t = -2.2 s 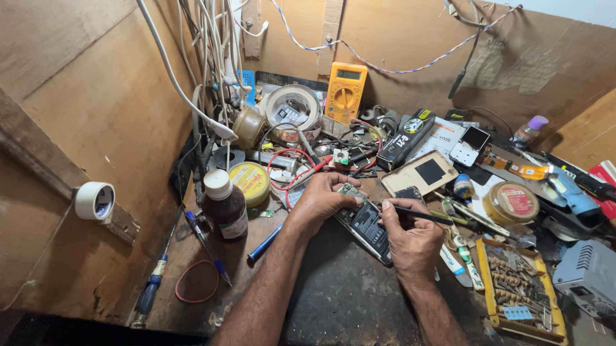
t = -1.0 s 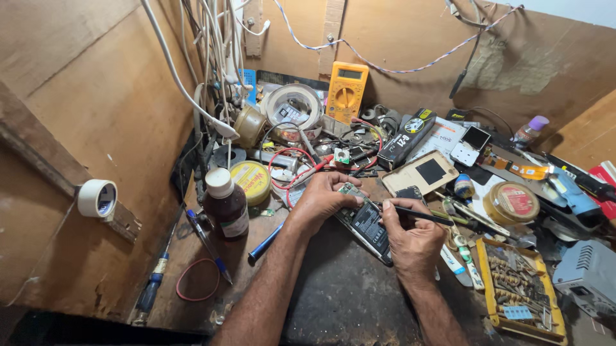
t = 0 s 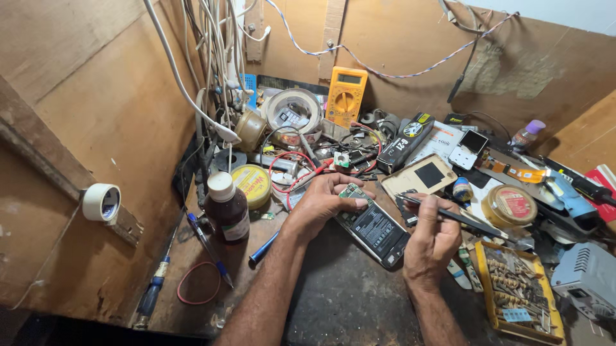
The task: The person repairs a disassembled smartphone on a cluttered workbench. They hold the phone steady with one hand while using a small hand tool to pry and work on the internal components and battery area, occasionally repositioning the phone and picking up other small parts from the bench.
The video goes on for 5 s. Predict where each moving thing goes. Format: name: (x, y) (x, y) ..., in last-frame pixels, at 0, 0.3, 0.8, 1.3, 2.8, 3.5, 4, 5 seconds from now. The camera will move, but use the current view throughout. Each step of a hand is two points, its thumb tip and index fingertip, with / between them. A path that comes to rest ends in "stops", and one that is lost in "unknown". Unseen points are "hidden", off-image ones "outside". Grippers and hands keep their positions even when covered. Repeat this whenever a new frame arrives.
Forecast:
opened smartphone with exposed battery: (372, 225) (371, 224) (366, 219) (358, 213) (351, 214) (349, 208) (346, 197) (348, 204)
black tweezers: (450, 215) (444, 210) (403, 204) (404, 204) (424, 213) (417, 205) (414, 193) (411, 203)
left hand: (363, 202)/(361, 184) (363, 203)/(365, 183) (365, 191)/(361, 175) (365, 197)/(356, 173) (359, 198)/(354, 174) (357, 192)/(352, 167) (352, 183)/(344, 149) (354, 191)/(351, 162)
right hand: (431, 199)/(419, 200) (432, 201)/(417, 204) (390, 203)/(387, 214) (393, 201)/(387, 210) (396, 204)/(395, 198) (392, 197)/(392, 193) (388, 186)/(390, 178) (385, 196)/(385, 193)

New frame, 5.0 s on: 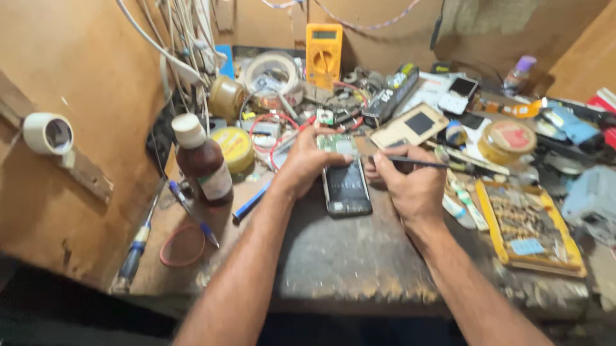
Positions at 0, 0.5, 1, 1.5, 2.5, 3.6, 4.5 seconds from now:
black tweezers: (406, 161) (413, 170) (410, 172) stops

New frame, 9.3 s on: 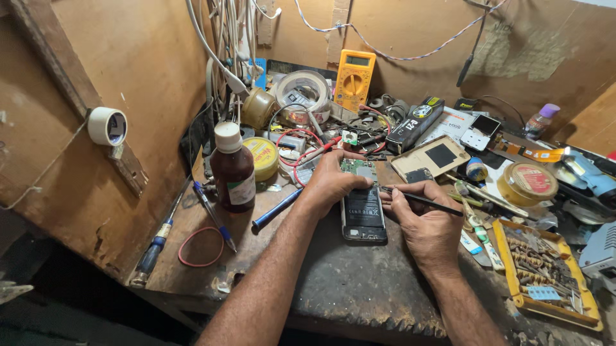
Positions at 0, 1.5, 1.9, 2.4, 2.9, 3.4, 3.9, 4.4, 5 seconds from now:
black tweezers: (422, 200) (417, 203) (417, 202) (444, 194) (438, 171) (417, 179) stops
right hand: (395, 192)/(394, 190) (392, 194)/(390, 190) (392, 192)/(391, 190) (423, 178)/(419, 184) (427, 160)/(414, 188) (388, 182)/(392, 191) (387, 184)/(395, 194) (384, 183)/(389, 192) (391, 187)/(387, 191)

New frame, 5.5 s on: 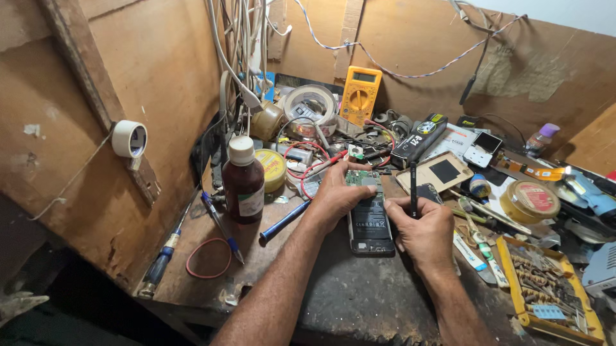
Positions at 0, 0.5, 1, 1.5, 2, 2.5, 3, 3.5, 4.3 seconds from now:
black tweezers: (414, 196) (415, 195) (416, 194) (416, 193) (416, 196) (420, 201) (419, 207) (420, 213) (427, 222)
right hand: (389, 202)/(389, 208) (389, 200)/(389, 207) (390, 195)/(389, 204) (391, 198)/(392, 206) (391, 202)/(393, 211) (394, 206)/(396, 216) (394, 214)/(398, 224) (396, 222)/(398, 231) (399, 232)/(400, 240)

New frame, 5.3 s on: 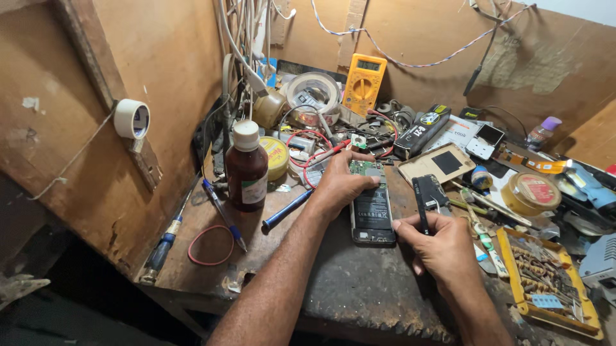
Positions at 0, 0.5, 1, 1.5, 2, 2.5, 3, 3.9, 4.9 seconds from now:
black tweezers: (423, 212) (427, 214) (414, 185) (411, 186) (413, 187) (414, 187) (414, 189) (419, 212) (421, 195)
right hand: (396, 222)/(398, 232) (401, 220)/(400, 228) (392, 186)/(390, 196) (387, 187)/(387, 197) (388, 190)/(387, 199) (389, 189)/(388, 200) (388, 193)/(389, 204) (392, 222)/(398, 234) (393, 199)/(391, 205)

